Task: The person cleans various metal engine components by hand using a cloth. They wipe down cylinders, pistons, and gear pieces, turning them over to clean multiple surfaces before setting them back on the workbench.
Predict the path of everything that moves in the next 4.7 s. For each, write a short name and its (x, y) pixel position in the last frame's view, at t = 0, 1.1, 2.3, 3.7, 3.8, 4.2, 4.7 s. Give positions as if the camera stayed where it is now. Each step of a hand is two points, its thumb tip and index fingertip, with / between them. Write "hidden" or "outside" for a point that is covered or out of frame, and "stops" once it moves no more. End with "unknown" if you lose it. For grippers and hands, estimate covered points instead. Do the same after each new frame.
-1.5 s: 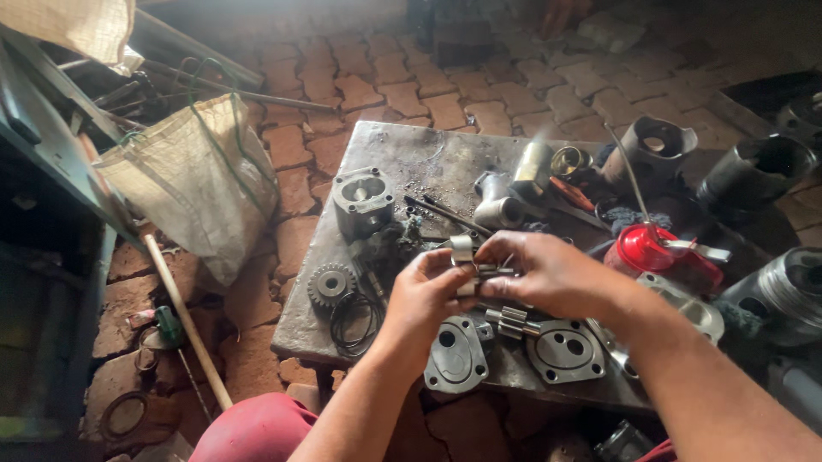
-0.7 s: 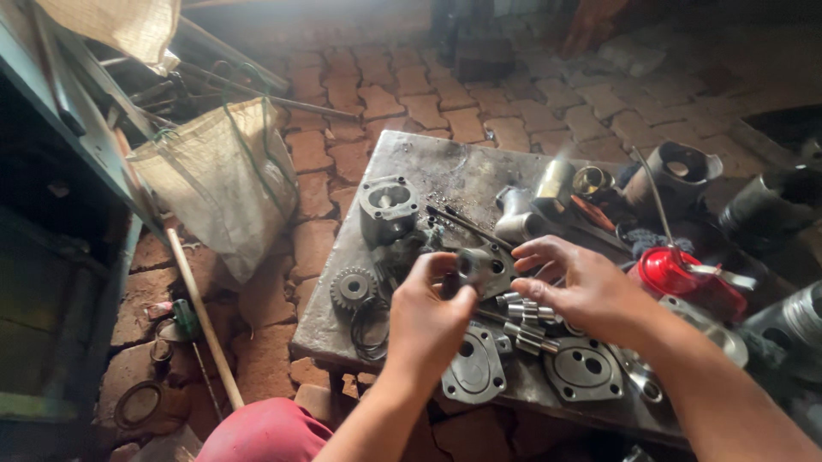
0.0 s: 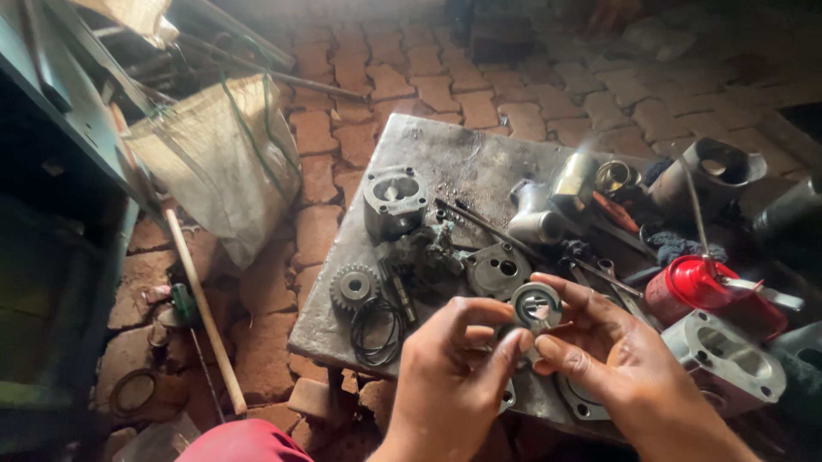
figure-eight metal bushing block: (530, 314) (526, 316) (535, 321) (577, 291) (577, 289) (565, 290) (611, 273)
thin dark rubber seal: hidden hidden (514, 318) (496, 308) (493, 311) (474, 306) (467, 331)
left hand: (521, 338)/(509, 320) (510, 330)/(518, 326) (513, 327)/(523, 329) (474, 314)/(489, 321) (472, 311)/(484, 316) (457, 310)/(466, 317) (451, 329)/(456, 340)
right hand: (545, 344)/(532, 283) (535, 350)/(522, 286) (547, 345)/(533, 289) (587, 309)/(583, 258) (587, 305)/(585, 255) (576, 304)/(590, 264) (605, 290)/(646, 249)

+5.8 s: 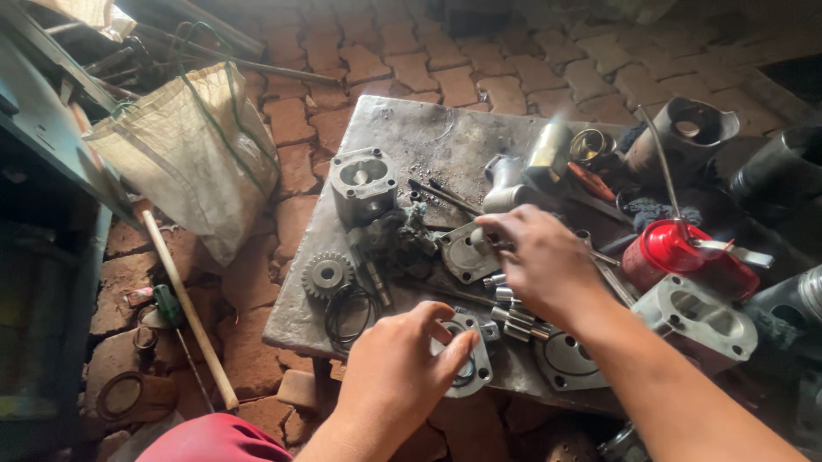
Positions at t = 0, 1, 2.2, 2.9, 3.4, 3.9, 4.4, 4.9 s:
figure-eight metal bushing block: hidden hidden (479, 303) (490, 287) (482, 296) (510, 289) (542, 252) (504, 278)
thin dark rubber seal: hidden hidden hidden hidden hidden (476, 291) (476, 284) (476, 274)
left hand: (474, 335)/(452, 314) (462, 343)/(441, 316) (484, 326)/(467, 286) (474, 303)/(480, 294) (468, 305)/(478, 302) (463, 300)/(466, 304) (456, 301)/(460, 304) (491, 304)/(479, 262)
right hand: (502, 256)/(481, 220) (584, 291)/(573, 257) (503, 315)/(486, 271) (502, 312)/(487, 249) (496, 320)/(474, 262) (530, 313)/(507, 254) (553, 276)/(541, 221) (519, 297)/(503, 248)

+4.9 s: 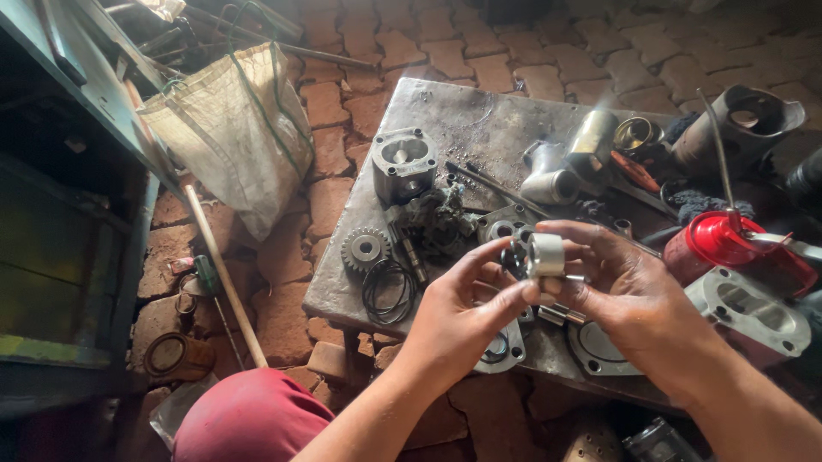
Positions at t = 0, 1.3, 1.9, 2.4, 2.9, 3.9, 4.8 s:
figure-eight metal bushing block: (542, 263) (595, 231) (661, 213) (626, 301) (617, 333) stops
figure-eight metal bushing block: (608, 269) (608, 269) (608, 269) (608, 269) (608, 269) (574, 271) (508, 258)
thin dark rubber seal: (514, 258) (489, 313) (484, 320) stops
left hand: (528, 289)/(515, 248) (482, 299)/(473, 296) (492, 282)/(483, 268) (511, 294)/(497, 279) (515, 303)/(499, 284) (521, 312)/(509, 285) (484, 296)/(491, 272)
right hand: (556, 283)/(540, 234) (582, 250)/(599, 198) (679, 204)/(650, 185) (629, 320)/(618, 278) (618, 274)/(621, 241) (593, 296)/(594, 264) (537, 287)/(518, 225)

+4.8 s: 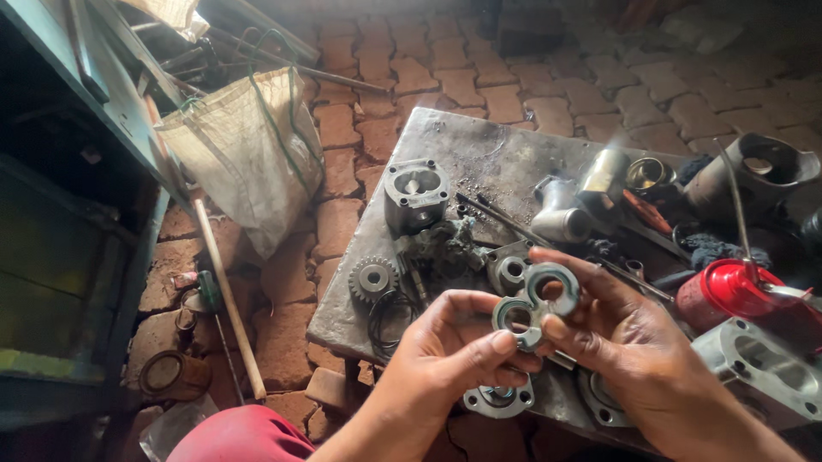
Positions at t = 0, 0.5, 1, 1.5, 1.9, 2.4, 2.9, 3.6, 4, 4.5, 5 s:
figure-eight metal bushing block: (515, 269) (515, 269) (515, 269) (515, 269) (515, 269) (515, 269) (515, 269) (515, 269) (521, 265) (567, 236) (611, 249)
figure-eight metal bushing block: (536, 305) (530, 303) (520, 312) (535, 311) (561, 316) (608, 274) (646, 244) (611, 301) (614, 308) (618, 319) (618, 319)
thin dark rubber seal: hidden hidden hidden (508, 310) (515, 314) (503, 305) (497, 314) (481, 301) (478, 298) (479, 301) (505, 284)
left hand: (502, 335)/(506, 309) (510, 328)/(504, 310) (503, 333)/(505, 323) (493, 326)/(499, 326) (496, 325)/(496, 330) (477, 314)/(483, 320) (475, 316)/(481, 321) (452, 308)/(454, 310) (448, 307)/(452, 307) (448, 306)/(455, 311) (475, 283)/(477, 287)
right hand: (553, 327)/(534, 263) (530, 343)/(527, 265) (526, 337)/(513, 277) (536, 348)/(528, 278) (567, 339)/(551, 274) (609, 294)/(610, 237) (640, 260)/(673, 213) (630, 319)/(602, 288) (526, 290)/(529, 250) (585, 224)/(558, 233) (640, 235)/(593, 247)

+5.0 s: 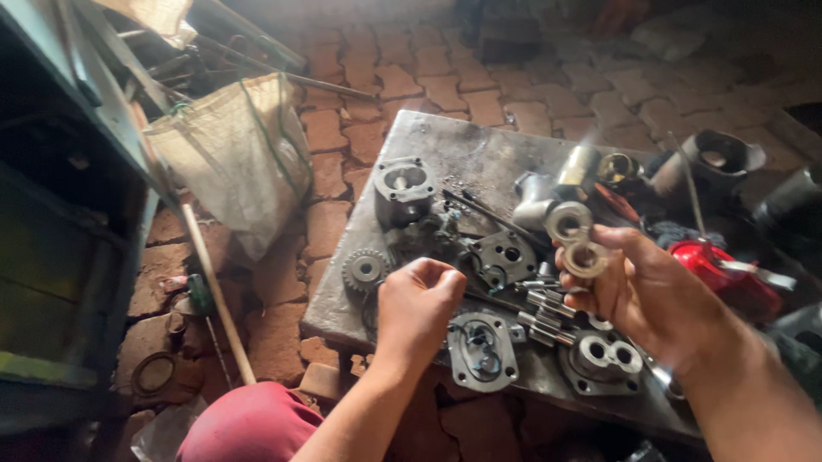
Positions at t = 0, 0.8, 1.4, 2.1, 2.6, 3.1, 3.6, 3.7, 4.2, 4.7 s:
figure-eight metal bushing block: (577, 240) (510, 263) stops
figure-eight metal bushing block: (609, 354) (608, 354) (608, 354) (637, 333) (594, 347) (597, 336) stops
long dark gear shaft: (401, 273) (401, 273) (401, 273) (401, 273) (401, 273) (401, 273) (405, 248) (403, 247) (413, 240) (402, 261)
crumpled grey-green rag: (430, 239) (430, 239) (430, 239) (430, 239) (430, 239) (438, 218) (465, 198) stops
thin dark rubber seal: (482, 276) (477, 272) (504, 275) hidden hidden hidden hidden hidden hidden hidden
left hand: (454, 275)/(456, 280) (450, 274)/(455, 278) (494, 264)/(482, 266) (472, 252)/(461, 235) (295, 244)/(289, 227) (319, 240)/(321, 233) (343, 239)/(345, 233) (356, 242)/(358, 237) (387, 236)/(384, 243) (385, 224)/(396, 228)
right hand: (601, 226)/(562, 239) (506, 271)/(519, 247) (591, 376)/(591, 329) (630, 334)/(603, 307) (580, 331)/(589, 298) (441, 234)/(443, 215) (396, 274)/(430, 271) (396, 273)/(426, 272) (418, 261)/(433, 264) (414, 287)/(426, 268)

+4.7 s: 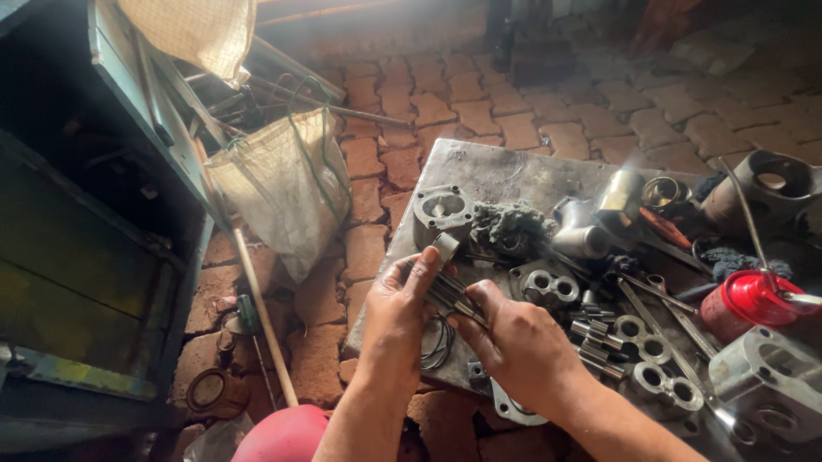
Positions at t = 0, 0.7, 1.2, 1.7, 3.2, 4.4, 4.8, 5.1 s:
figure-eight metal bushing block: (441, 250) (369, 248) (423, 277) (481, 271) (542, 309) (660, 280) (677, 269) (669, 267)
long dark gear shaft: (450, 294) (470, 295) hidden hidden (468, 276) stops
thin dark rubber seal: hidden hidden hidden hidden hidden (515, 332) (521, 355) (520, 372)
left hand: (430, 254)/(440, 257) (380, 246)/(366, 241) (437, 291)/(412, 261) (480, 292)/(471, 262) (529, 325)/(532, 323) (497, 332)/(502, 334) (508, 359)/(497, 356) (508, 374)/(498, 368)
right hand: (460, 319)/(471, 299) (485, 324)/(494, 312) (454, 298)/(465, 279) (495, 315)/(480, 258) (558, 340)/(545, 274) (653, 265)/(666, 235) (667, 266)/(684, 239) (663, 267)/(675, 243)

